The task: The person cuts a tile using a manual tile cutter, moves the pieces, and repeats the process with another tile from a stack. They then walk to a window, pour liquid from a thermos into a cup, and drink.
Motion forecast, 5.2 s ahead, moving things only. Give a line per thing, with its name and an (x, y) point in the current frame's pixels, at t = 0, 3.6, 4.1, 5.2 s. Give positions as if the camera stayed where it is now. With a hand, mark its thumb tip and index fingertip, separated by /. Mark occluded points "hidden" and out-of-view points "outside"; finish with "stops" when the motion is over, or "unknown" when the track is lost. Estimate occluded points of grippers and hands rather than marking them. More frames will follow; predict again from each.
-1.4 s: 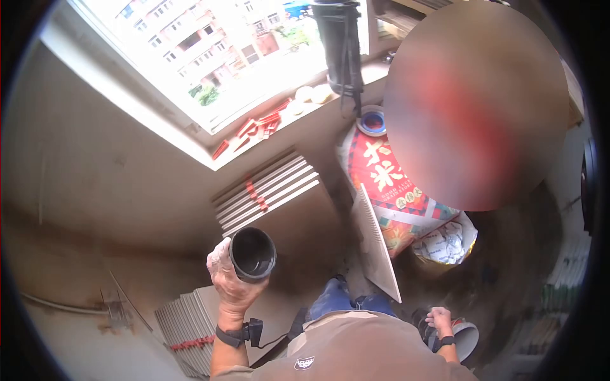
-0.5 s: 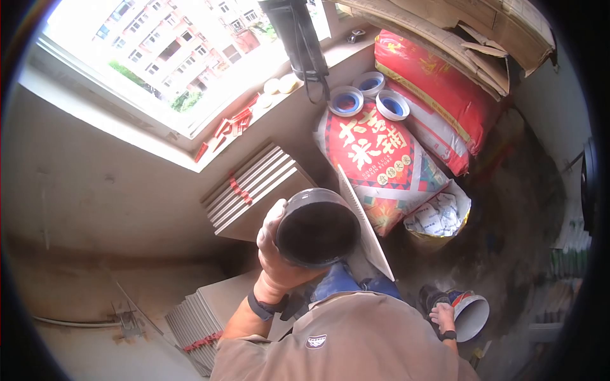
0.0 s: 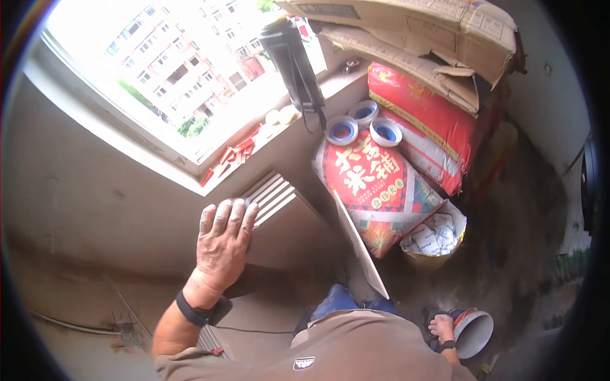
black thermos cup: hidden (304, 201) (319, 207) hidden
left hand: (248, 235)/(251, 204) (305, 218)/(296, 178) (319, 228)/(311, 182) unknown
right hand: (437, 317)/(434, 318) (397, 328)/(394, 327) (394, 340)/(390, 343) unknown

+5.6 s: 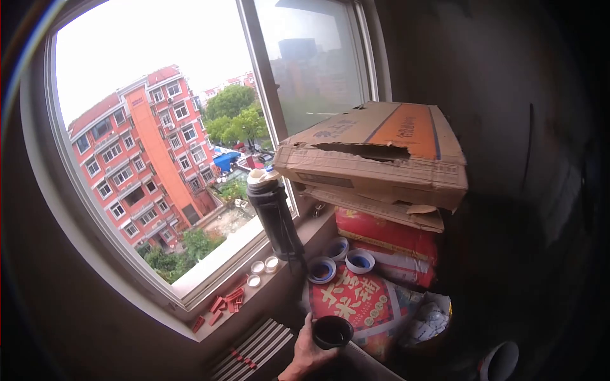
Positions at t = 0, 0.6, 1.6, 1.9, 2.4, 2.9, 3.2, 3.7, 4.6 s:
black thermos cup: hidden (250, 306) (229, 321) (239, 312) (315, 316) (341, 322) (339, 321) (339, 319) (351, 327)
black thermos with white flip lid: (276, 217) (276, 217) (262, 220) (289, 246) (384, 325) (389, 335) (383, 330) (383, 324) (397, 336)

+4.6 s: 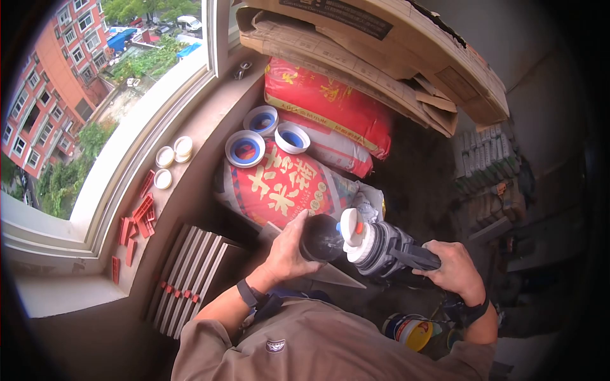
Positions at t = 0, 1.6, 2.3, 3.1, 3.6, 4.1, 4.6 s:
black thermos cup: (321, 238) (358, 265) (364, 267) (364, 266) stops
black thermos with white flip lid: (393, 254) hidden (426, 279) stops
left hand: (322, 261)/(306, 210) (358, 283)/(346, 239) (363, 283)/(353, 241) (363, 283)/(354, 241) (365, 283)/(354, 242) (366, 281)/(357, 240) (365, 280)/(357, 236)

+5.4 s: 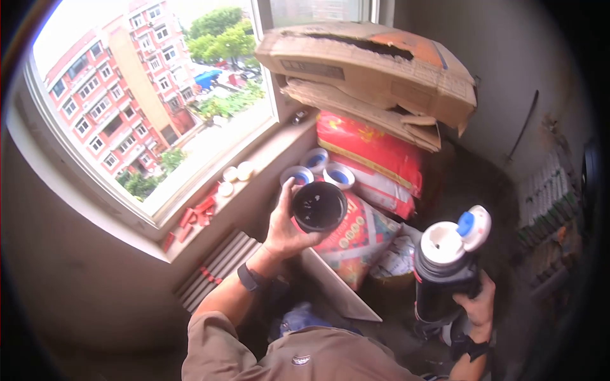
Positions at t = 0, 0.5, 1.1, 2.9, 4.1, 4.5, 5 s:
black thermos cup: (318, 207) (224, 103) (233, 86) (258, 90) hidden hidden (226, 80)
black thermos with white flip lid: (446, 276) (450, 265) (486, 264) hidden (525, 296) (485, 212) (231, 95)
left hand: (331, 228)/(297, 177) (240, 124)/(214, 100) (250, 102)/(231, 87) (270, 110)/(253, 94) (379, 221)/(380, 195) (315, 251)/(313, 235) (256, 238)/(256, 229)
right hand: (454, 296)/(465, 277) (470, 290)/(475, 283) (478, 304)/(485, 306) (486, 312)/(488, 311) (461, 297)/(468, 273) (437, 270)/(446, 243) (292, 153)/(303, 133)

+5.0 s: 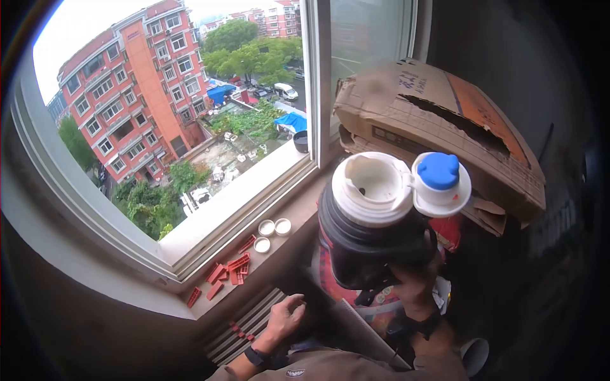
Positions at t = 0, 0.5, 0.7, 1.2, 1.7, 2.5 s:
black thermos with white flip lid: (374, 227) (277, 138) (278, 139) (298, 138) (313, 150) (325, 159)
left hand: (303, 307)/(301, 297) (268, 306)/(266, 298) (266, 305)/(263, 297) (270, 303)/(268, 295) (282, 307)/(280, 299) (336, 326)/(333, 315)
right hand: (391, 261)/(400, 234) (302, 171)/(309, 166) (308, 163)/(311, 159) (327, 148)/(323, 137) (336, 158)/(335, 150) (402, 274)/(400, 270)

